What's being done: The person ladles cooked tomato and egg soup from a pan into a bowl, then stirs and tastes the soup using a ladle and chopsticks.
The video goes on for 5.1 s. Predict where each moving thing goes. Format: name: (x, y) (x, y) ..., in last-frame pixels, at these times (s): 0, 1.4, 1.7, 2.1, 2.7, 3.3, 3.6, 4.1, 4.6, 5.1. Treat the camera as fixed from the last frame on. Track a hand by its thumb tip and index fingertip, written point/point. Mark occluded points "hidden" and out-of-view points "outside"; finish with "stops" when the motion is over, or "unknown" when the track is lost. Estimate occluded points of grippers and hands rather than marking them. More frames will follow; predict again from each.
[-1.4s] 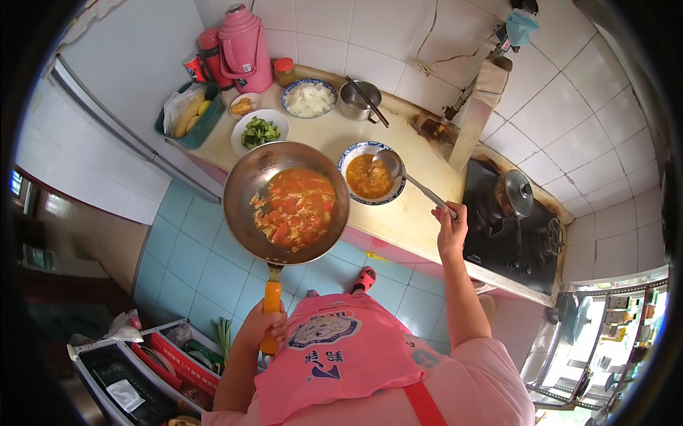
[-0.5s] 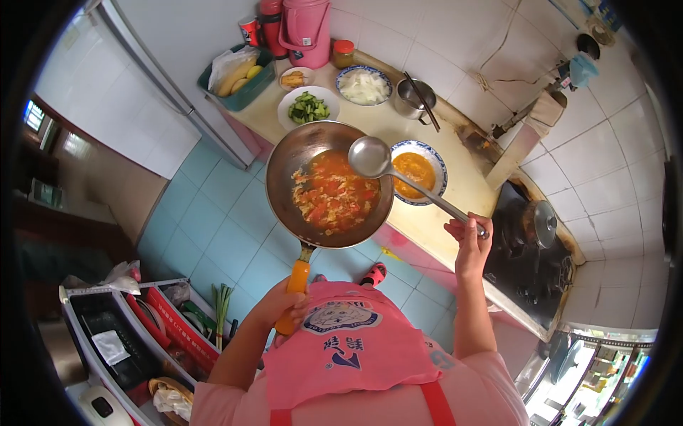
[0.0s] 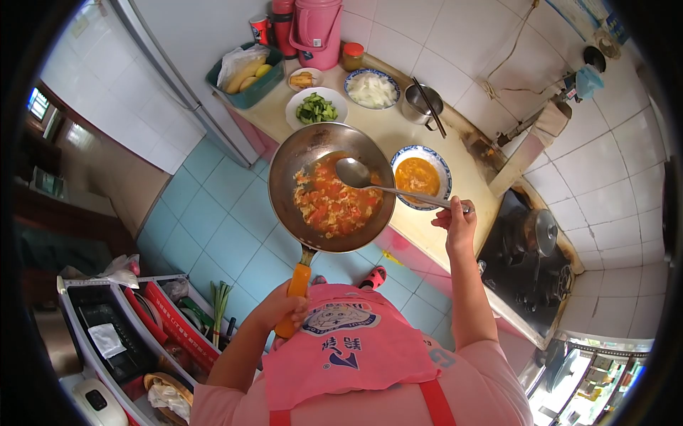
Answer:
steel pan with orange handle: hidden (334, 192) (334, 192) (335, 192) (349, 186) (347, 180) (344, 178) (343, 180) (340, 184) (338, 187)
long steel ladle: (397, 191) (399, 204) (401, 207) (407, 213) (444, 197) (460, 202) (458, 190) (439, 197) (424, 205) (426, 207)
right hand: (456, 196)/(452, 203) (455, 212)/(452, 220) (460, 218)/(456, 224) (470, 226)/(466, 231) (507, 225)/(501, 230) (493, 222)/(490, 225) (479, 222)/(482, 218) (455, 245)/(448, 237) (442, 262)/(435, 260) (448, 259)/(446, 261)

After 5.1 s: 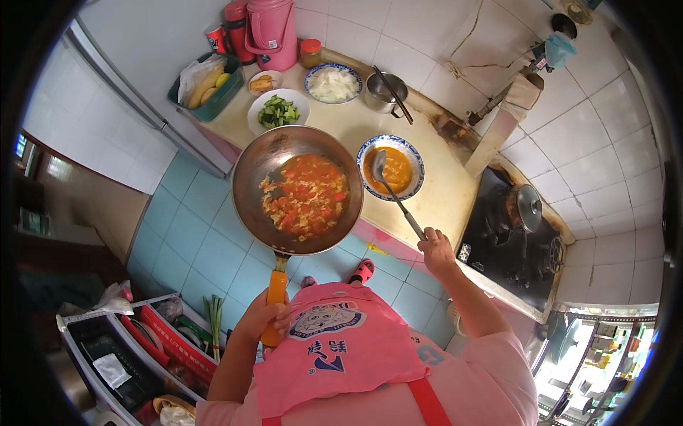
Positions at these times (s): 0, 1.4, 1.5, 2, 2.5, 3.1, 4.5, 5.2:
steel pan with orange handle: (297, 192) (298, 193) (299, 193) (313, 188) (358, 208) (494, 306) (543, 296) (548, 273)
long steel ladle: (397, 198) (413, 190) (421, 190) (442, 194) (437, 239) (545, 341) (556, 376) (565, 351)
left hand: (284, 307)/(284, 300) (287, 309)/(288, 301) (287, 309)/(287, 301) (276, 309)/(280, 300) (306, 345)/(309, 336) (456, 409)/(455, 400) (507, 370)/(508, 368) (524, 344)/(523, 342)
right hand: (426, 249)/(425, 250) (432, 244)/(427, 243) (436, 242)/(433, 242) (463, 274)/(468, 278) (459, 311)/(460, 314) (543, 375)/(546, 368) (538, 395)/(543, 393) (548, 370)/(553, 368)

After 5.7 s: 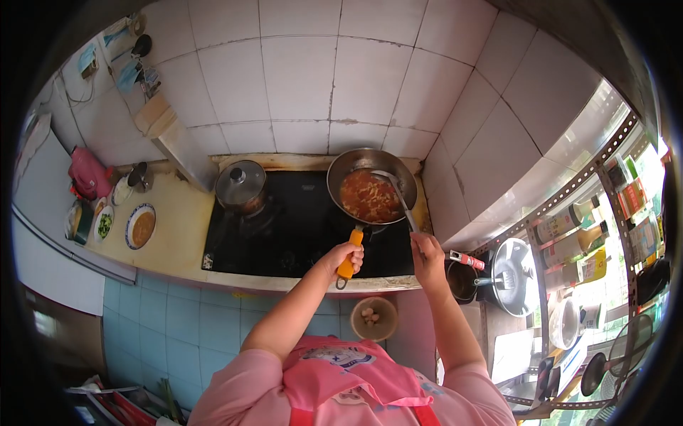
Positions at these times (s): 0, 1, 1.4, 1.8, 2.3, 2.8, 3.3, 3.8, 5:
steel pan with orange handle: (371, 189) (401, 178) stops
long steel ladle: (402, 202) (422, 202) (429, 193) (202, 223) (124, 226) (119, 210) (106, 197) (112, 204) (112, 201)
pair of dark chopsticks: (139, 178) (139, 178) (139, 178) (139, 178) (139, 178) (139, 178) (139, 178) (139, 178) (113, 181)
left hand: (359, 248)/(361, 248) (310, 313)/(316, 314) (270, 338)/(275, 335) (172, 350)/(181, 348) (135, 236)/(145, 242) (126, 223)/(134, 229) (95, 222)/(96, 227) (97, 231)/(97, 236) (99, 225)/(98, 230)
right hand: (416, 243)/(416, 234) (441, 228)/(440, 223) (463, 233)/(458, 227) (250, 250)/(244, 246) (142, 230)/(146, 231) (118, 237)/(123, 228) (143, 220)/(147, 212) (155, 173)/(165, 161) (127, 193)/(127, 191)

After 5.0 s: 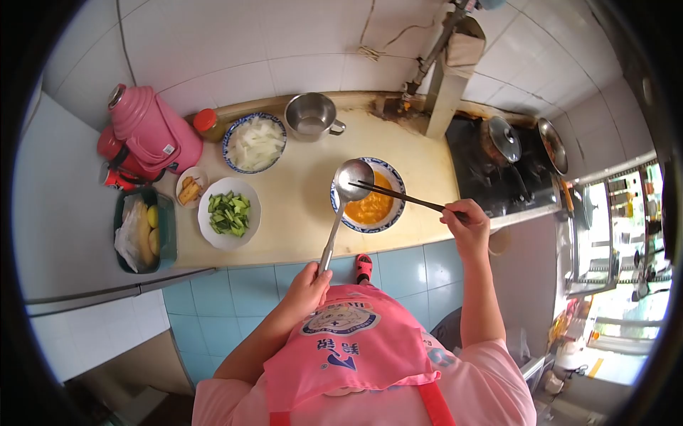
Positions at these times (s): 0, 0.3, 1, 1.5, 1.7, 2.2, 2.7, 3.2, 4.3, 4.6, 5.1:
long steel ladle: (337, 218) (346, 225) (348, 228) (340, 231) (338, 231) (337, 232) (342, 232) (347, 233) (352, 244) (349, 238) (347, 239)
pair of dark chopsticks: (406, 198) (407, 197) (422, 204) (410, 208) (397, 208) (401, 204) (419, 202) (416, 212) (434, 206) (422, 210) (411, 214)
small red tomato piece: hidden hidden hidden hidden hidden hidden hidden (375, 205) (356, 202) (354, 199) (351, 198)
left hand: (330, 272)/(326, 281) (339, 283)/(331, 290) (357, 282)/(353, 291) (349, 280)/(346, 289) (346, 279)/(343, 289) (345, 279)/(343, 288) (348, 278)/(346, 288) (351, 280)/(348, 290) (350, 284)/(355, 292) stops
right hand: (444, 213)/(447, 210) (440, 199)/(444, 194) (421, 203)/(421, 198) (408, 209)/(409, 205) (397, 210)/(397, 205) (404, 200)/(405, 197) (425, 198)/(426, 197) (414, 213)/(416, 210) (438, 205)/(440, 201) (420, 210)/(422, 208) (410, 215)/(412, 212)

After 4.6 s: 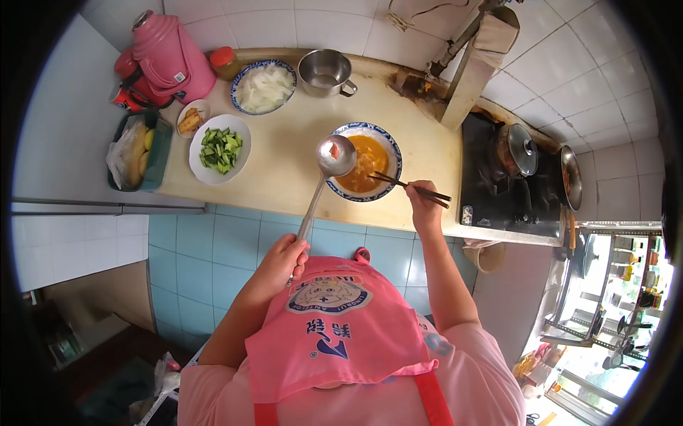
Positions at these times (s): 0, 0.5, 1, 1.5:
pair of dark chopsticks: (410, 187) (395, 187) (402, 186) (409, 183)

